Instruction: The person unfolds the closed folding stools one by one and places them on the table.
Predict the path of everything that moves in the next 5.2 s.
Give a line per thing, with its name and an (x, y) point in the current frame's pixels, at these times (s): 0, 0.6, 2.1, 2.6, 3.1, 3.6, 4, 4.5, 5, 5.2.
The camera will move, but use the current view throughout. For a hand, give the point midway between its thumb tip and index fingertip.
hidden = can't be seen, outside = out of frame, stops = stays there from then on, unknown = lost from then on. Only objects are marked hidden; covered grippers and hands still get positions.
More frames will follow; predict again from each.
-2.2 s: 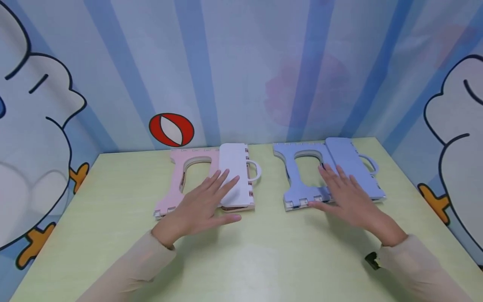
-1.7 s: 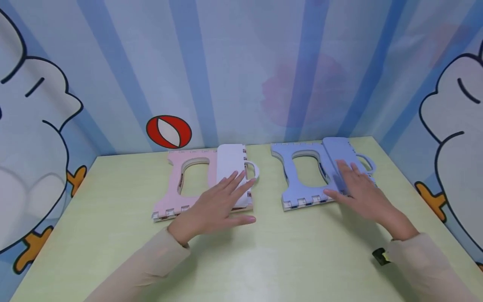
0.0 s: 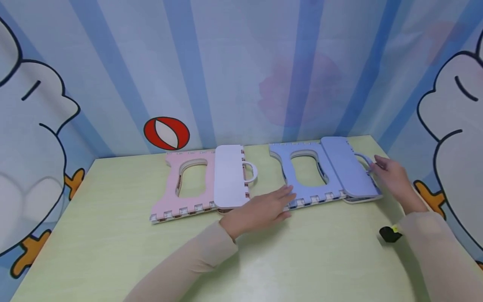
blue folding stool: (325, 171) (325, 171) (326, 171) (325, 170) (325, 169) (327, 165) (328, 163) (330, 158) (330, 154) (329, 152)
left hand: (288, 200) (298, 206) unknown

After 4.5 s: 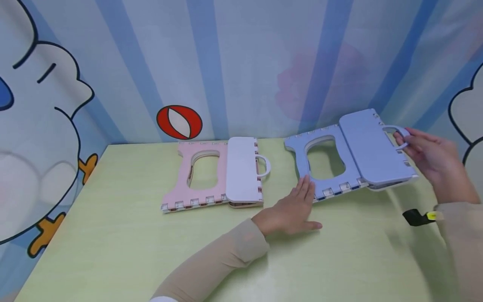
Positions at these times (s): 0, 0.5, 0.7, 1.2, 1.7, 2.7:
blue folding stool: (348, 156) (350, 151) (350, 149) (349, 146) (345, 143) (334, 141)
right hand: (387, 132) (389, 122) (390, 117) (387, 107) (376, 98) (351, 95)

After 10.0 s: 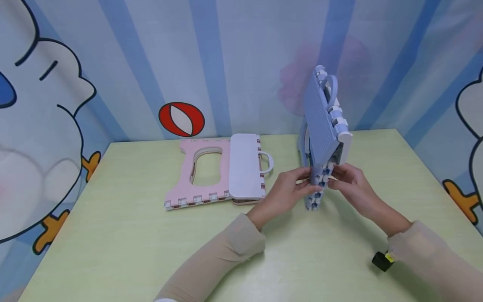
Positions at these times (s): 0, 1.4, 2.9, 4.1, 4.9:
blue folding stool: (324, 137) (325, 137) (328, 139) (331, 139) (333, 139)
right hand: (318, 169) (317, 172) (326, 174) (334, 175) (339, 177)

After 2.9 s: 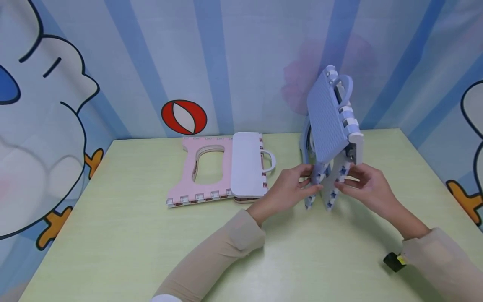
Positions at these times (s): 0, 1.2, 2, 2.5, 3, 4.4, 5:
blue folding stool: (331, 138) (334, 139) (336, 138) (338, 139) (339, 138) (343, 140) (344, 140)
right hand: (329, 174) (337, 175) (342, 176) (346, 175) (349, 173) (359, 172) (362, 172)

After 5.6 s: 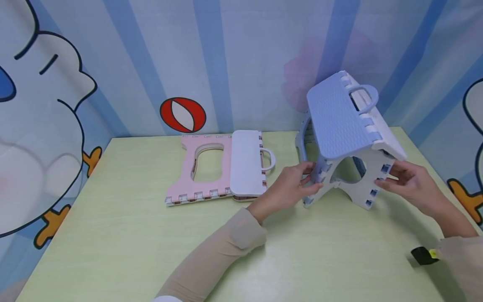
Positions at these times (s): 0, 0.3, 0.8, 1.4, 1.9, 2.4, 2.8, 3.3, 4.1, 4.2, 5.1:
left hand: (313, 174) (313, 174) (313, 174) (312, 173) (312, 173) (312, 173) (312, 172) (313, 172) (300, 142) (299, 139) (315, 114)
right hand: (364, 171) (365, 171) (366, 170) (368, 170) (370, 170) (370, 170) (370, 170) (370, 170) (397, 157) (400, 152) (404, 112)

